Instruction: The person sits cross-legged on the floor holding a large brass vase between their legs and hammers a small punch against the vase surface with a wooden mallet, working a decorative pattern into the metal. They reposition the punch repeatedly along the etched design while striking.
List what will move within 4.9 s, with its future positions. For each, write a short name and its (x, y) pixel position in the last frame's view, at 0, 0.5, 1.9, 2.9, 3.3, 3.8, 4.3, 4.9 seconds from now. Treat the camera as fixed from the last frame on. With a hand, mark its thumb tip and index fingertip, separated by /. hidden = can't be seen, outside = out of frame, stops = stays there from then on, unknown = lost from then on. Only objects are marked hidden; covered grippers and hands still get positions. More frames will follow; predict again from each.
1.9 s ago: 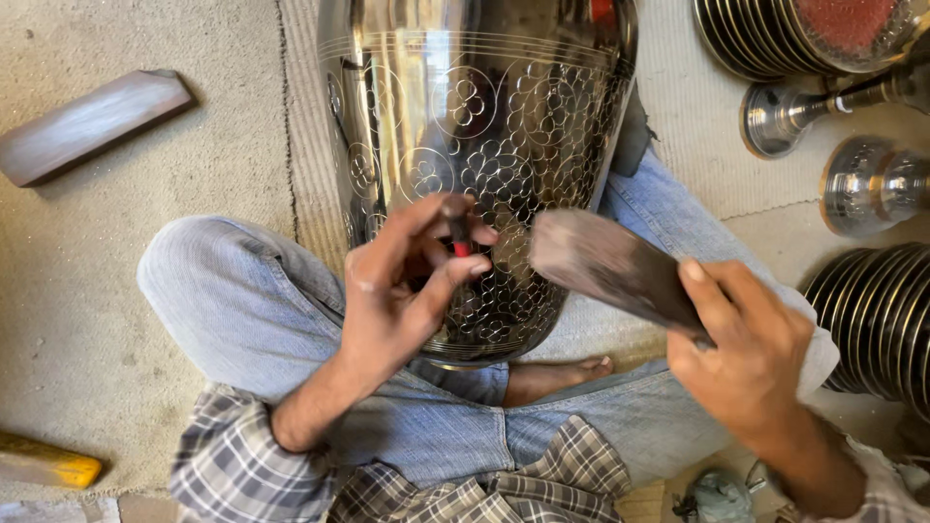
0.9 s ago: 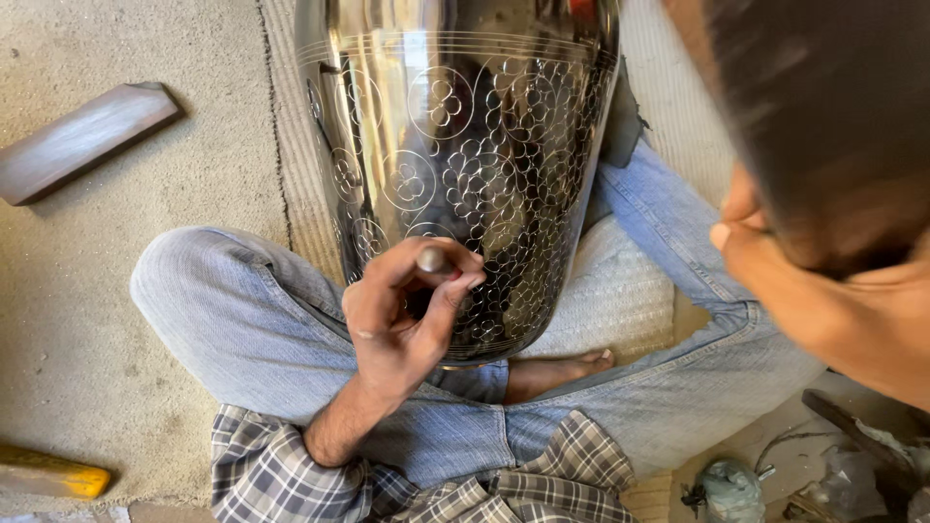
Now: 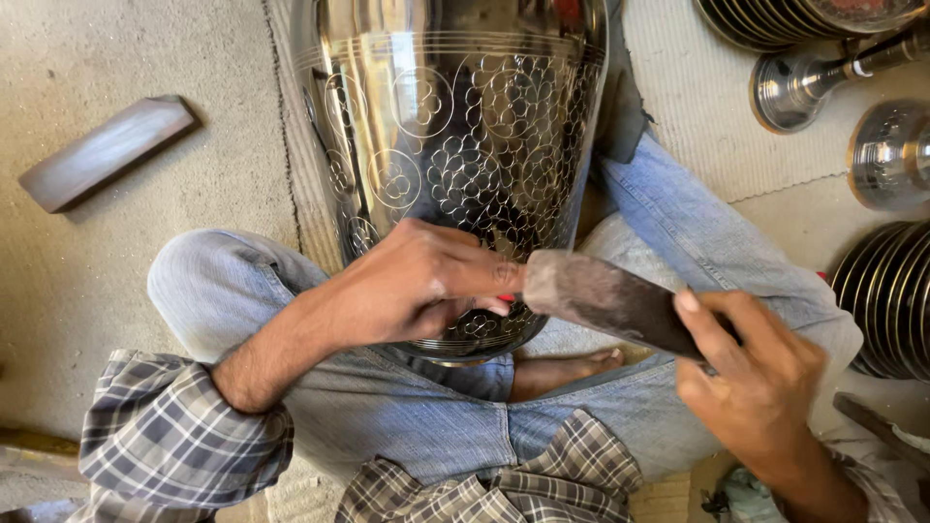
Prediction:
dark wooden mallet bar: (639, 309) (796, 386) (631, 257) (682, 303) (629, 243) (629, 215) (616, 251) (621, 259)
small metal punch with red band: (506, 295) (396, 255) (505, 256) (486, 245) (465, 252) (454, 251) (452, 269) hidden
left hand: (473, 287)/(543, 279) (419, 265)/(391, 228) (490, 269)/(523, 229) (481, 248)/(507, 210) (467, 259)/(465, 211) (470, 265)/(460, 223) (466, 266)/(464, 247) (463, 277)/(456, 254)
right hand: (687, 338)/(716, 302) (675, 364)/(707, 363) (663, 318)/(675, 245) (655, 337)/(715, 298) (696, 285)/(675, 227) (708, 251)/(707, 173) (676, 271)/(605, 202) (706, 269)/(602, 207)

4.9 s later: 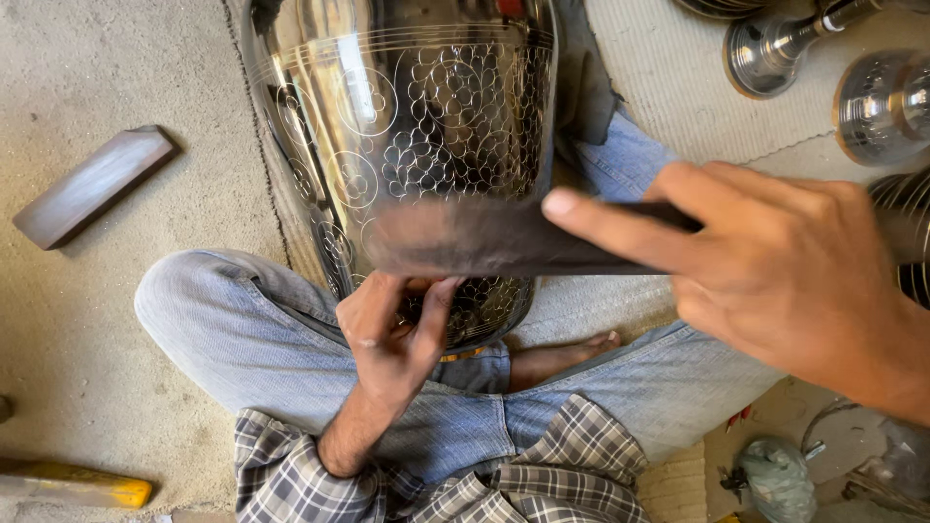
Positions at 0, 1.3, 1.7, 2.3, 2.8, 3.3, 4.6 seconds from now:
dark wooden mallet bar: (603, 240) (602, 244) (748, 151) (657, 277) (684, 373) (688, 295) (594, 254)
small metal punch with red band: hidden (434, 277) (423, 276) (507, 283) (532, 322) (412, 266) (490, 262)
left hand: (451, 274)/(441, 252) (450, 279)/(427, 241) (440, 281)/(415, 254) (462, 287)/(513, 265) (499, 318)/(558, 322) (434, 279)/(400, 228) (477, 279)/(503, 237)
right hand: (691, 242)/(575, 190) (680, 253)/(572, 206) (678, 244)/(699, 190) (642, 326)/(673, 259) (615, 348)/(632, 334) (634, 342)/(685, 306) (644, 313)/(669, 234)

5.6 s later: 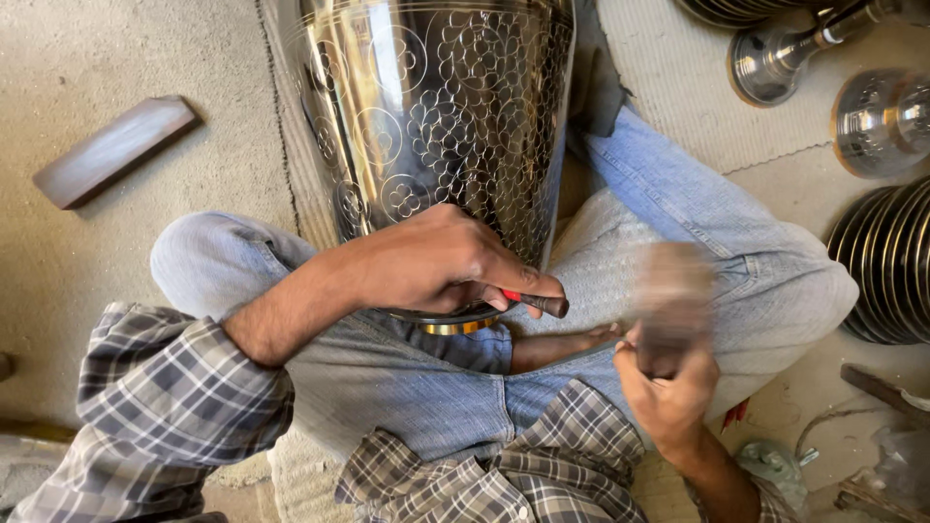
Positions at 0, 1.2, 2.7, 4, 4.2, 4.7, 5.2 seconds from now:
dark wooden mallet bar: (671, 317) (599, 221) (594, 231) (582, 231) (676, 165) (581, 284) (599, 324)
small metal punch with red band: (529, 299) (473, 244) (448, 251) (431, 271) (429, 268) (486, 283) (520, 300)
left hand: (495, 299)/(554, 288) (470, 252)/(476, 209) (463, 263)/(458, 228) (452, 274)/(432, 257) (449, 270)/(430, 250) (476, 288)/(513, 269) (485, 294)/(545, 290)
right hand: (623, 343)/(639, 319) (655, 274)/(638, 189) (676, 267)/(627, 202) (674, 235)/(575, 200) (649, 253)/(628, 222) (630, 310)/(643, 258) (597, 325)/(645, 320)

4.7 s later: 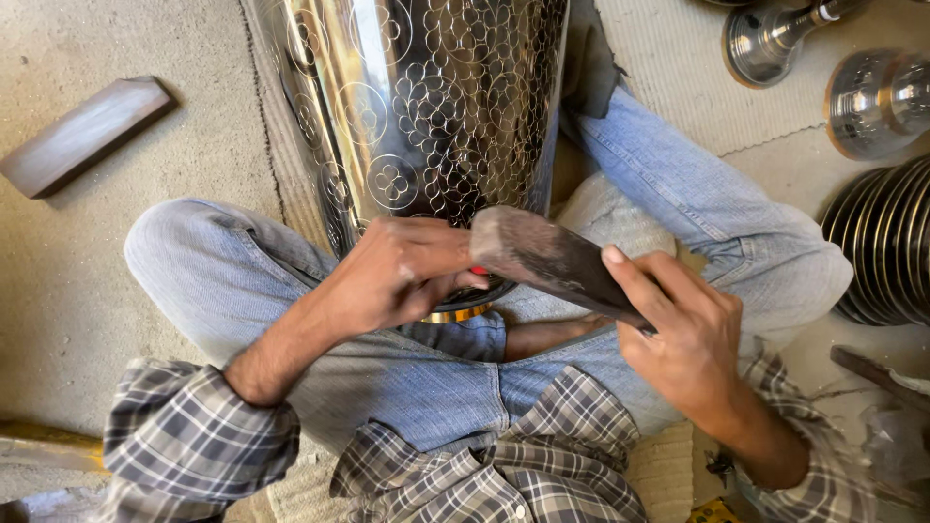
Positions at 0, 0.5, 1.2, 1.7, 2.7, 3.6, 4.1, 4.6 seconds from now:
dark wooden mallet bar: (574, 270) (592, 310) (593, 282) (567, 255) (577, 248) (601, 292) (686, 337) (726, 318)
small metal punch with red band: (478, 270) (513, 287) (496, 274) (472, 273) (430, 271) (486, 293) (485, 256) (484, 280)
left hand: (468, 276)/(505, 255) (477, 282)/(538, 276) (443, 268)/(499, 262) (417, 280)/(372, 261) (441, 273)/(440, 260) (430, 289)/(500, 275) (472, 277)/(501, 229) (445, 279)/(506, 267)
right hand: (623, 296)/(637, 243) (590, 311)/(639, 306) (596, 301)/(640, 283) (624, 227)/(541, 231) (647, 250)/(574, 210) (609, 313)/(649, 262) (616, 342)/(640, 330) (629, 359)/(741, 316)

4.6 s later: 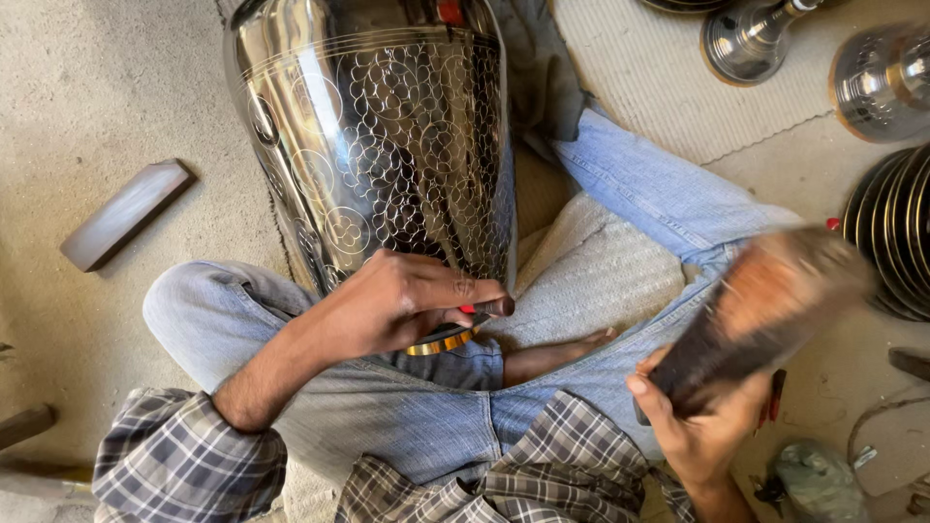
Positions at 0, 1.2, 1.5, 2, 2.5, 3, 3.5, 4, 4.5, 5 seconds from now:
dark wooden mallet bar: (741, 327) (678, 318) (548, 307) (564, 300) (619, 312) (628, 304) (671, 308) (557, 296) (547, 292) (572, 296)
small metal punch with red band: (482, 308) (466, 315) (417, 291) (449, 302) (483, 314) (470, 283) (500, 313) (459, 310) hidden hidden
left hand: (446, 310)/(500, 293) (418, 316)/(465, 296) (425, 302)/(412, 267) (440, 302)/(452, 293) (433, 325)/(494, 297) (463, 296)/(483, 263) (459, 314)/(515, 300) (443, 299)/(468, 292) (436, 305)/(436, 298) (425, 315)/(409, 313)
right hand: (643, 377)/(758, 324) (627, 345)/(673, 305) (622, 326)/(588, 288) (616, 327)/(607, 261) (621, 352)/(666, 302) (610, 349)/(664, 294) (609, 343)/(643, 328) (617, 329)/(599, 282) (615, 325)/(561, 265) (632, 279)/(553, 276)

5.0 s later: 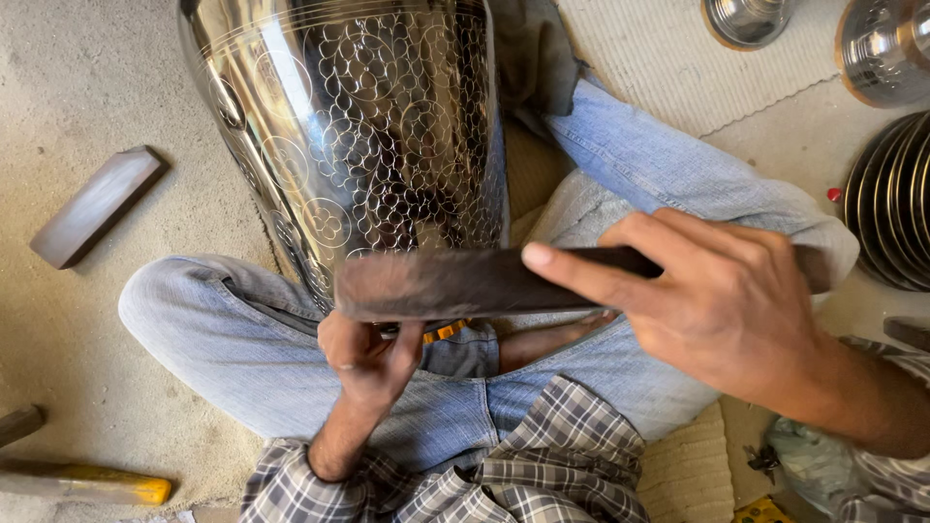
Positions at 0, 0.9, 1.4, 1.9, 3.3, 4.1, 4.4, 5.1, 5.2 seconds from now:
dark wooden mallet bar: (567, 279) (612, 287) (691, 301) (742, 308) (599, 240) (531, 253) (533, 273) (534, 277) (589, 270)
small metal punch with red band: hidden (476, 294) (500, 303) (492, 305) (469, 273) (420, 286) hidden hidden hidden
left hand: (418, 299)/(402, 298) (417, 304)/(476, 274) (471, 319)/(516, 294) (448, 312)/(506, 287) (440, 271)/(473, 254) (426, 288)/(427, 272) (420, 298)/(412, 313) (412, 302)/(375, 301) (416, 292)/(406, 269)
right hand: (629, 259)/(548, 260) (607, 322)/(651, 265) (605, 337)/(677, 285) (612, 327)/(683, 296) (604, 310)/(635, 235) (625, 264)/(570, 225) (631, 248)/(546, 233) (642, 256)/(555, 222) (672, 275)/(564, 245)

